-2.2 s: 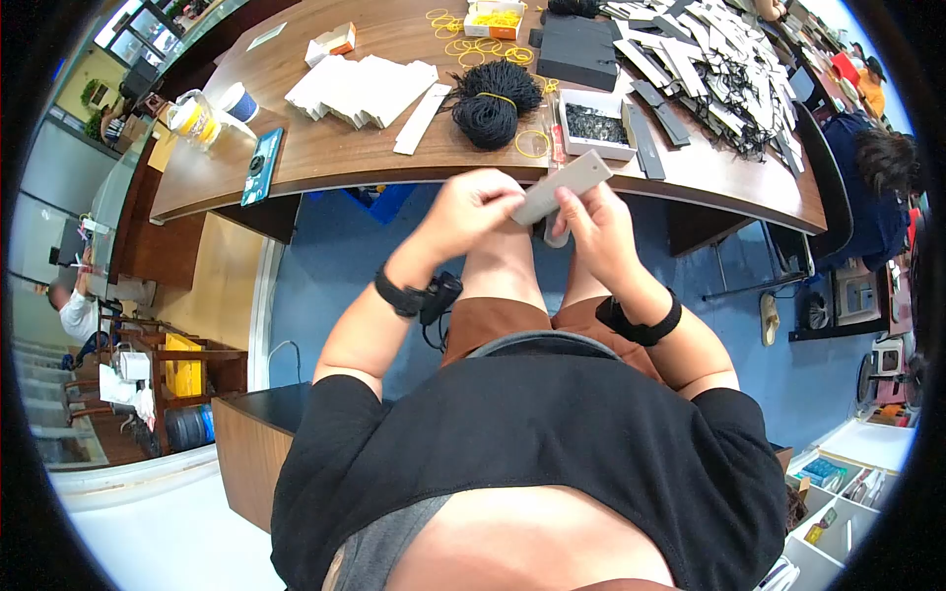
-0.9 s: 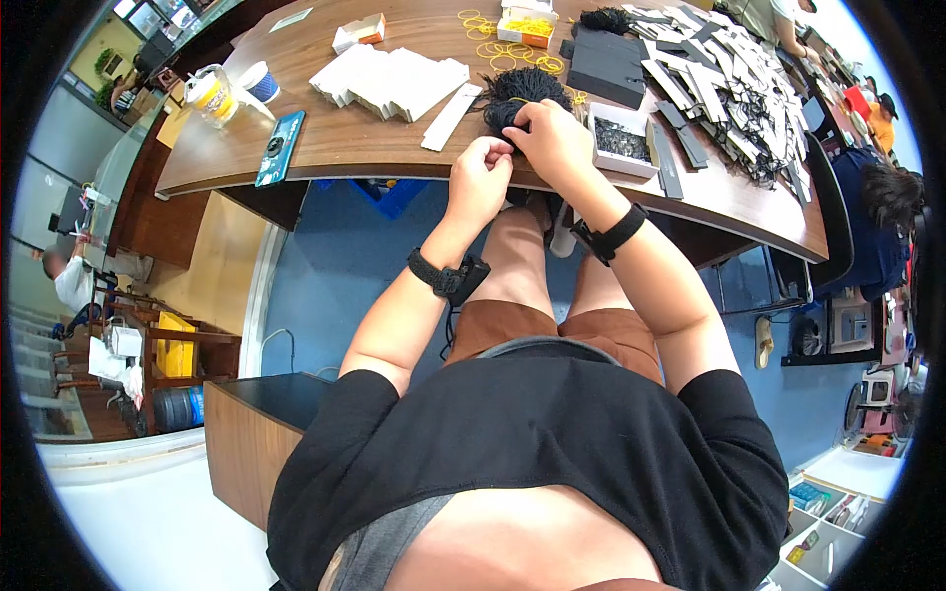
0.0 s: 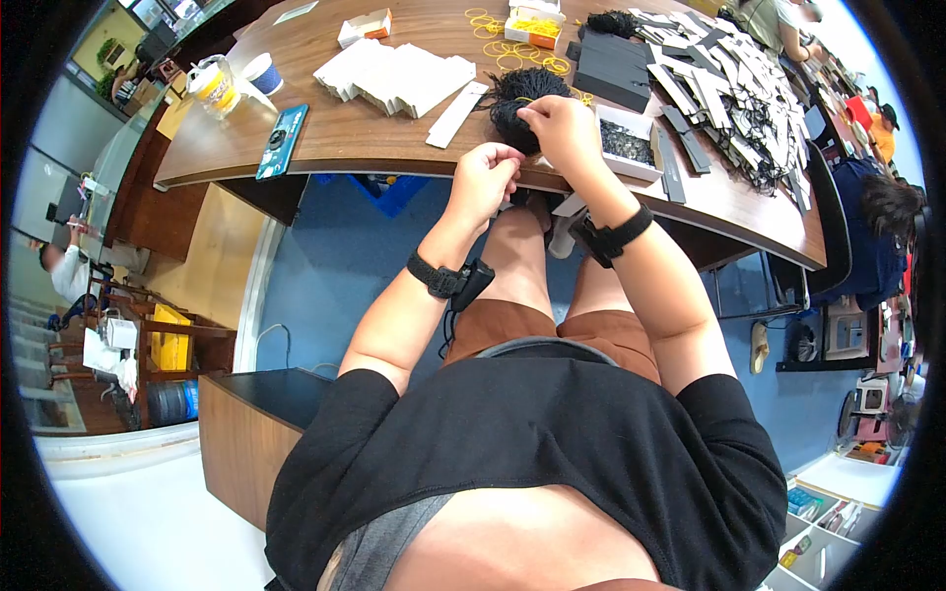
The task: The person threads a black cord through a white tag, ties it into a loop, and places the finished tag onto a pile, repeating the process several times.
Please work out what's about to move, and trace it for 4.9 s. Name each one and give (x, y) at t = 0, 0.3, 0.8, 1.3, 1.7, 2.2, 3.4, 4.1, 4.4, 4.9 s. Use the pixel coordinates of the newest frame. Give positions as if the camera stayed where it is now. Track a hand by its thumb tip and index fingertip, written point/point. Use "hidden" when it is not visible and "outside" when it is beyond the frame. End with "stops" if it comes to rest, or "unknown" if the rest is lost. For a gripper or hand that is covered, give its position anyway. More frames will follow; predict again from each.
black cord: (525, 118) (541, 170) (574, 196) (604, 224) (606, 196) (599, 203) (596, 186) (590, 196) (590, 203) (591, 209)
left hand: (516, 157)/(525, 161) (522, 142)/(547, 159) (580, 183)/(594, 195) (610, 223)/(619, 234) (603, 208)/(616, 194) (596, 203)/(601, 212) (592, 197)/(593, 196) (587, 200)/(591, 204) (584, 203)/(588, 204) (570, 207)/(560, 217)
right hand: (523, 112)/(534, 114) (551, 198)/(553, 201) (615, 191)/(603, 191) (633, 186)/(609, 189) (613, 201)/(601, 190) (635, 147)/(634, 146) (633, 186)/(617, 150) (598, 216)/(599, 167) (604, 204)/(604, 197) (624, 224)/(623, 213)

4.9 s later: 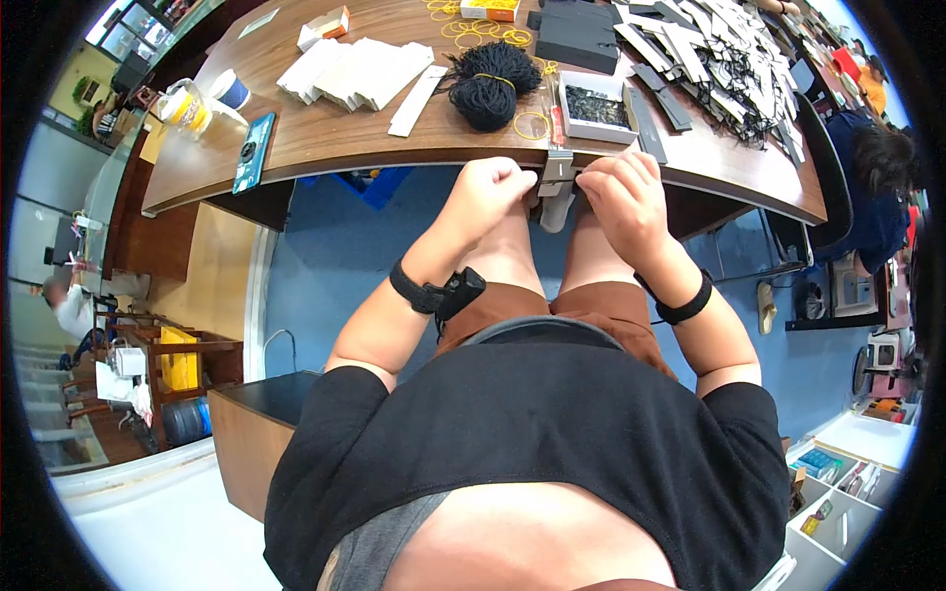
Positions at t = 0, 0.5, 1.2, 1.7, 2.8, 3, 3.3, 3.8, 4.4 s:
left hand: (535, 180)/(525, 192) (564, 199)/(568, 194) (565, 201)/(568, 198) (557, 183)/(559, 178) (559, 184)/(559, 180) (564, 190)/(561, 186) (564, 194)/(558, 187) (564, 183)/(564, 181) (563, 175)/(571, 178)
right hand: (593, 191)/(589, 181) (576, 194)/(578, 182) (582, 185)/(583, 203) (585, 168)/(583, 189) (573, 188)/(579, 182) (573, 193)/(579, 187) (575, 192)/(581, 189) (576, 186)/(574, 187) (582, 184)/(581, 174)

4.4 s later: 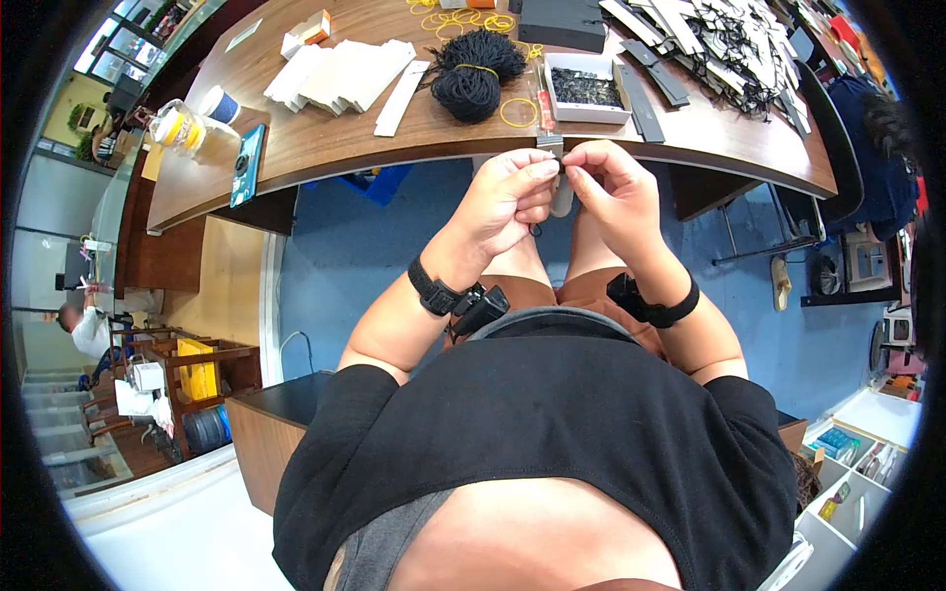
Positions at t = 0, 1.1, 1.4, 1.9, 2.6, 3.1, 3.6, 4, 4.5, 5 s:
black cord: (557, 176) (574, 177) (575, 171) (573, 187) (568, 186) (564, 179) (549, 178) (551, 196) (550, 169) (552, 166)
left hand: (548, 164)/(557, 166) (566, 184)/(574, 176) (559, 181)/(562, 175) (564, 186)/(565, 187) (558, 184)/(558, 185) (535, 173)/(536, 171) (554, 170)/(548, 135) (555, 191)/(558, 155) (540, 175)/(540, 175) (552, 177)/(556, 177)
right hand: (570, 172)/(567, 161) (591, 175)/(590, 185) (601, 159)/(587, 177) (584, 194)/(590, 188) (574, 194)/(580, 190) (596, 185)/(596, 183) (550, 179)/(544, 167) (556, 187)/(561, 192) (556, 179)/(558, 186) (569, 167)/(561, 148)

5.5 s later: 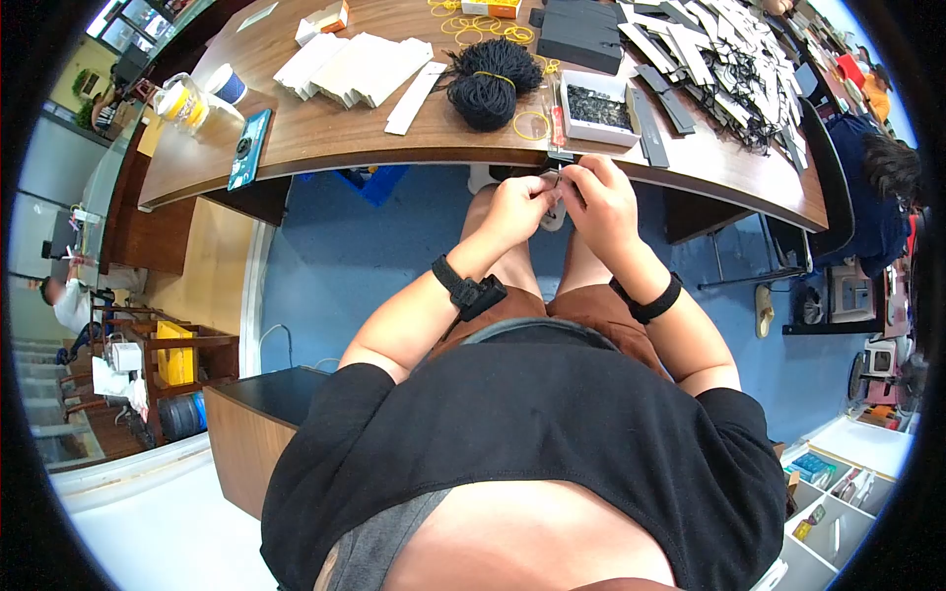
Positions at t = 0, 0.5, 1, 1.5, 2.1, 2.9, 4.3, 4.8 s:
white paper tag: (551, 185) (547, 189) (544, 208) (541, 207) (545, 219) (560, 204) (699, 63) (699, 63)
white paper tag: (415, 98) (415, 98) (415, 98) (415, 98) (415, 98) (415, 98) (553, 189) (559, 204)
black cord: (559, 180) (554, 192) (553, 204) (564, 187) (544, 194) (607, 183) hidden hidden
left hand: (552, 197)/(556, 197) (548, 211)/(551, 215) (546, 214)/(550, 221) (519, 209)/(521, 215) (541, 189)/(553, 195) (547, 220)/(548, 201) (543, 225)/(531, 201) (548, 201)/(545, 194)
right hand: (570, 185)/(571, 171) (569, 183)/(571, 173) (560, 208)/(561, 193) (593, 175)/(589, 178) (546, 206)/(546, 178) (659, 151)/(641, 160) (561, 189)/(554, 198) (562, 204)/(563, 208)

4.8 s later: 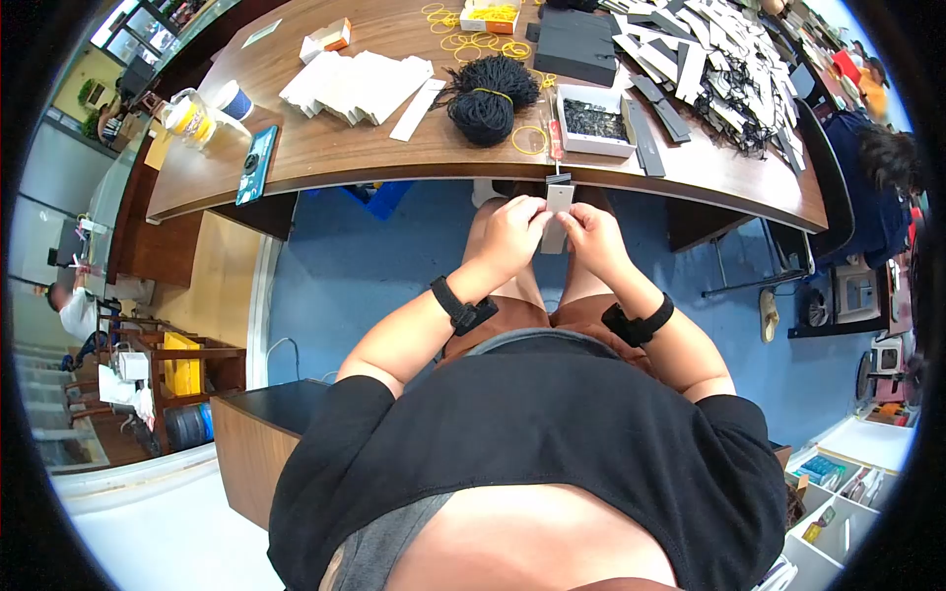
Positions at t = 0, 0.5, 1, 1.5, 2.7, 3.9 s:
white paper tag: (557, 216) (541, 198) (551, 196) stops
black cord: hidden hidden (489, 131) (496, 136) (564, 220) (528, 249)
left hand: (547, 214)/(544, 207) (538, 194)/(533, 189) (503, 180)/(512, 187) (487, 138)/(497, 137) (570, 228)/(570, 242) (535, 190)/(558, 191)
right hand: (560, 215)/(562, 220) (550, 187)/(577, 204) (489, 131)/(499, 131) (504, 126)/(505, 123) (566, 197)/(549, 191) (539, 219)/(540, 204)

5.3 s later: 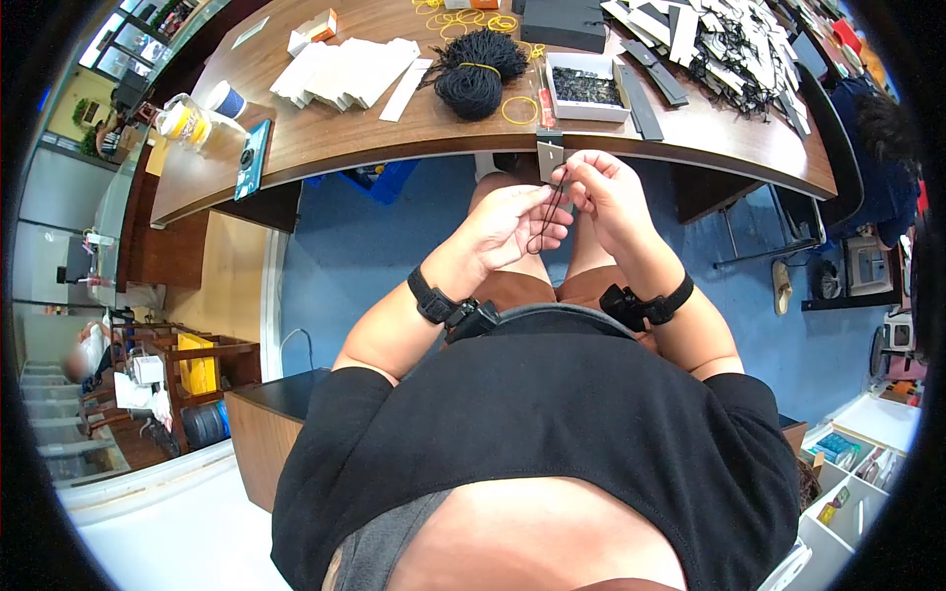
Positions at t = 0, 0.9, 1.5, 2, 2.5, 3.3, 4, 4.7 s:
black cord: (548, 216) (541, 203) (545, 200) (546, 148) (532, 135) (547, 149) (550, 153) (540, 163)
left hand: (540, 186)/(563, 200) (533, 167)/(549, 170) (557, 166)/(566, 178) (555, 151)/(560, 153) (536, 144)/(544, 145) (545, 156)/(548, 151) (547, 162)/(553, 157) (538, 168)/(548, 167)
right hand: (573, 161)/(568, 165) (549, 219)/(556, 221) (558, 163)/(546, 150) (576, 95)/(578, 93) (593, 77)/(596, 73) (573, 140)/(561, 108) (572, 145)/(557, 117) (549, 172)/(545, 163)

